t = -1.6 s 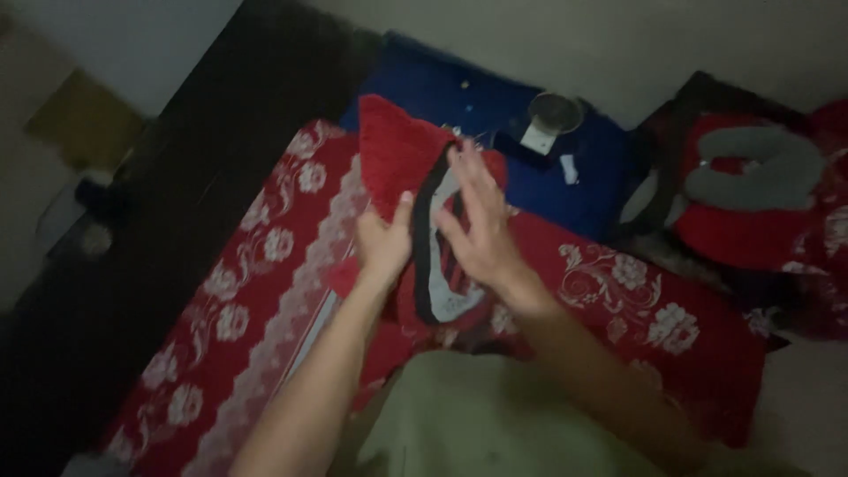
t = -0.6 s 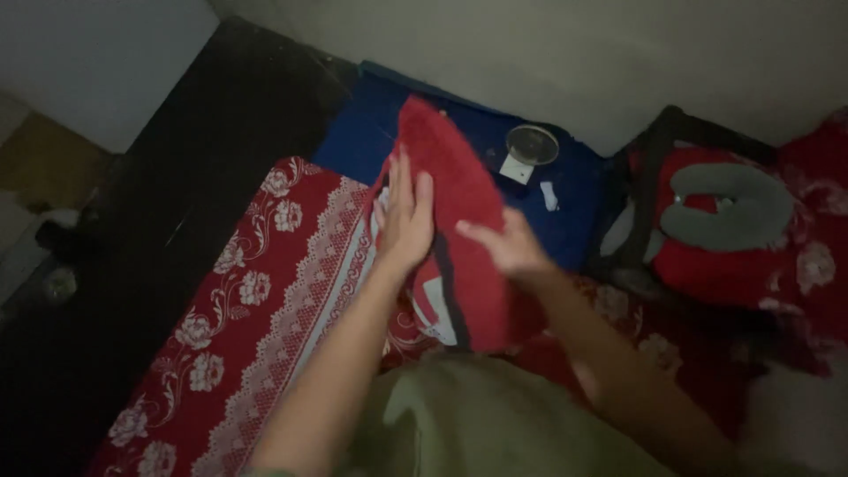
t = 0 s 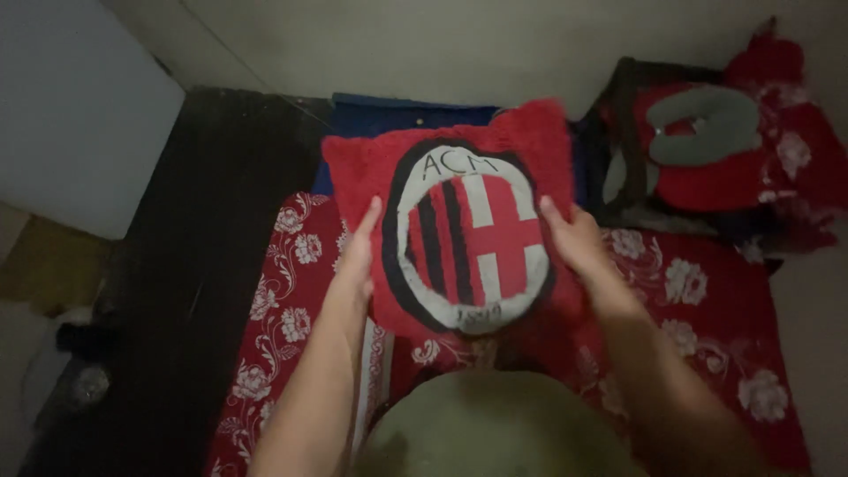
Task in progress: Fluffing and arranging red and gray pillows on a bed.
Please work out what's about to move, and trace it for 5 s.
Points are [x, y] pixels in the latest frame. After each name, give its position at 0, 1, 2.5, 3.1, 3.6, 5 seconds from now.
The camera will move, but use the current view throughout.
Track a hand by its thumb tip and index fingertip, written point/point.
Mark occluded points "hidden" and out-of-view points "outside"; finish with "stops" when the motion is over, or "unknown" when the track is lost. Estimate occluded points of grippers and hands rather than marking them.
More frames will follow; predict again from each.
red AC Milan crest pillow: [461, 232] [458, 257] [549, 231] [533, 240] [496, 230] [574, 217]
left hand: [375, 198]/[389, 194] [387, 195]/[351, 174] [470, 180]/[473, 216] [492, 204]/[472, 183] [422, 189]/[431, 211] [576, 202]/[558, 187]
right hand: [559, 200]/[575, 200] [510, 230]/[532, 234] [668, 237]/[671, 241] [573, 244]/[579, 228] [598, 218]/[635, 201] [593, 252]/[597, 199]

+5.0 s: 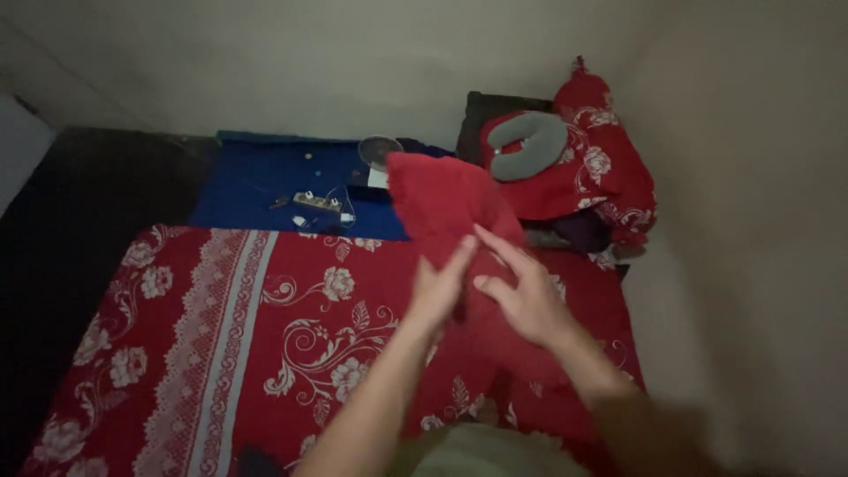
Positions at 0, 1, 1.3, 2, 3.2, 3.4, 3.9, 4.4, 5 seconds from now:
red AC Milan crest pillow: [470, 252] [411, 282] [422, 251] [478, 260] [375, 278] [392, 245] [343, 251] [417, 268] [433, 279]
left hand: [468, 239]/[458, 228] [333, 274]/[281, 251] [424, 247]/[415, 237] [389, 259]/[395, 259] [296, 277]/[266, 269] [334, 264]/[295, 261] [334, 249]/[317, 220] [316, 252]/[329, 256] [389, 256]/[394, 255]
right hand: [487, 280]/[484, 235] [475, 242]/[465, 235] [405, 298]/[415, 241] [541, 284]/[517, 279] [457, 244]/[447, 249] [399, 262]/[419, 244] [363, 263]/[351, 215] [499, 230]/[456, 234] [417, 302]/[404, 263]

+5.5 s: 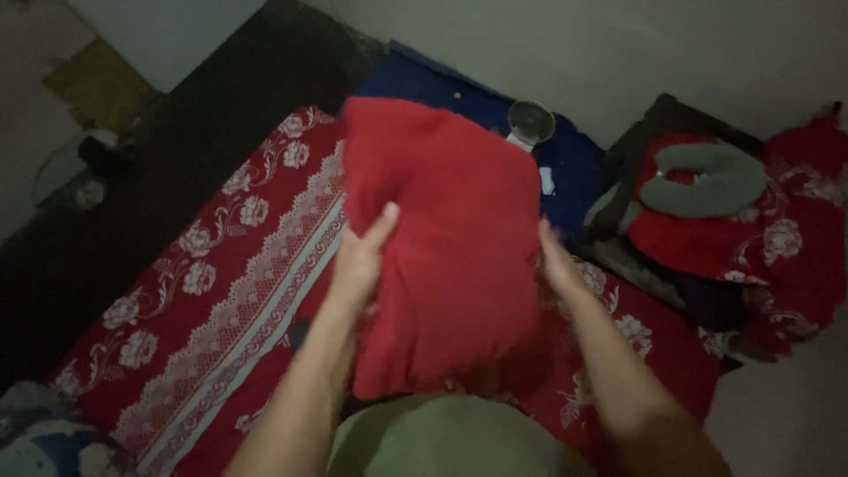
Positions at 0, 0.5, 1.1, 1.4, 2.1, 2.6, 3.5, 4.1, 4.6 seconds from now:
red AC Milan crest pillow: [448, 245] [385, 224] [284, 221] [308, 229] [392, 240] [442, 262] [455, 227] [502, 210] [501, 218]
left hand: [396, 205]/[396, 185] [386, 216]/[346, 209] [265, 213]/[271, 193] [192, 195]/[226, 192] [362, 182]/[367, 156] [398, 196]/[387, 215] [392, 172]/[359, 140] [491, 164]/[509, 164] [491, 130]/[490, 95]
right hand: [545, 217]/[551, 224] [381, 253]/[411, 215] [305, 198]/[319, 142] [396, 207]/[387, 213] [416, 236]/[437, 221] [528, 278]/[562, 278] [530, 219]/[546, 216] [570, 193]/[572, 160] [558, 286]/[572, 289]

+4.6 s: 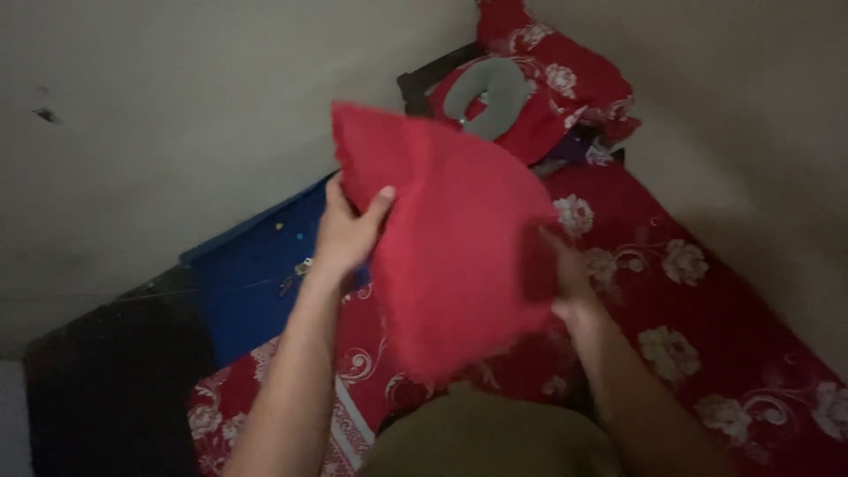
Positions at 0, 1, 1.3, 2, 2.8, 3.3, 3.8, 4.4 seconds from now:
red AC Milan crest pillow: [450, 238] [514, 233] [460, 242] [355, 343] [306, 335] [330, 322] [330, 277] [344, 319]
left hand: [388, 193]/[351, 172] [479, 230]/[486, 215] [377, 237]/[406, 237] [287, 338]/[253, 325] [217, 352]/[233, 328] [232, 334]/[188, 351] [293, 271]/[299, 271] [269, 352]/[257, 348]
right hand: [531, 237]/[534, 230] [591, 225]/[595, 170] [544, 207]/[516, 224] [367, 304]/[360, 299] [321, 292]/[312, 242] [375, 265]/[400, 249] [359, 303]/[343, 287] [372, 232]/[356, 255]

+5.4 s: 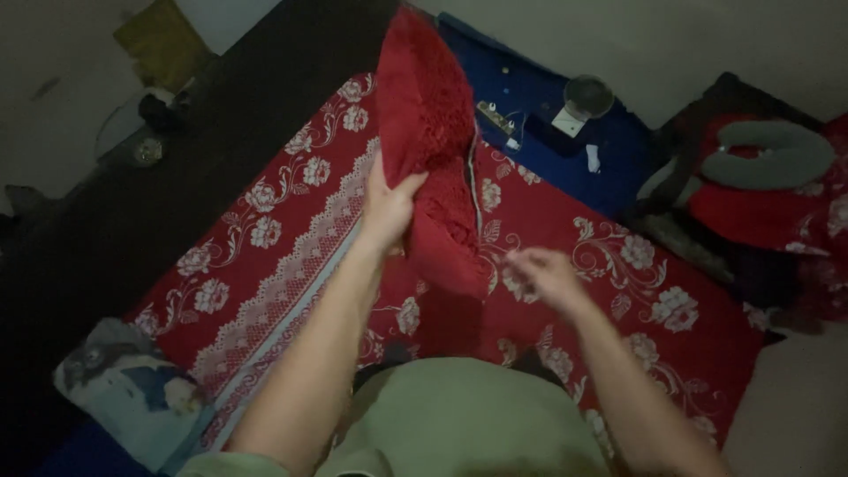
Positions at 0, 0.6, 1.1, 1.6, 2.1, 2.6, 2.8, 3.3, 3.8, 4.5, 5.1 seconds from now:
red AC Milan crest pillow: [432, 159] [454, 172] [483, 247] [500, 255] [546, 264] [612, 286] [641, 311] [680, 369] [748, 396] [782, 403] [771, 454]
left hand: [421, 173]/[400, 135] [412, 172]/[427, 146] [418, 203]/[396, 185] [449, 206]/[447, 197] [503, 189]/[508, 167] [616, 195]/[630, 188] [653, 224]/[668, 218] [718, 318]/[737, 295] [803, 360]/[832, 345] [779, 340]/[805, 328] outside
right hand: [523, 246]/[513, 261] [560, 230]/[544, 250] [551, 246]/[568, 262] [573, 270]/[586, 298] [598, 313]/[603, 336] [627, 360]/[624, 358] [651, 381]/[641, 394] [679, 433]/[653, 450] [699, 448]/[687, 467] [752, 440]/[745, 473] [795, 425]/[803, 436]

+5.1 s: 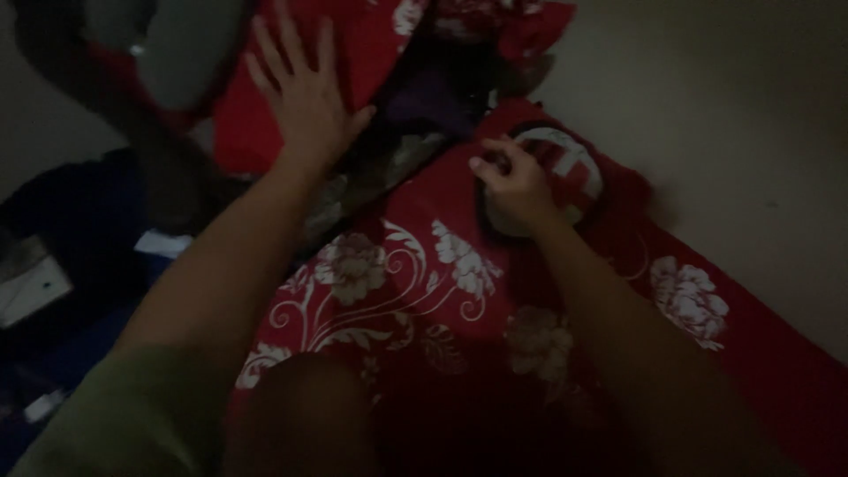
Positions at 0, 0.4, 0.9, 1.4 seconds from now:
gray U-shaped neck pillow: [179, 33] [175, 89] [321, 106] [472, 242]
left hand: [367, 107]/[334, 32] [261, 101]/[164, 61] [351, 160]/[327, 116] [406, 217]/[365, 193]
right hand: [475, 160]/[485, 144] [385, 188]/[390, 179] [431, 202]/[437, 193] [544, 235]/[526, 240]

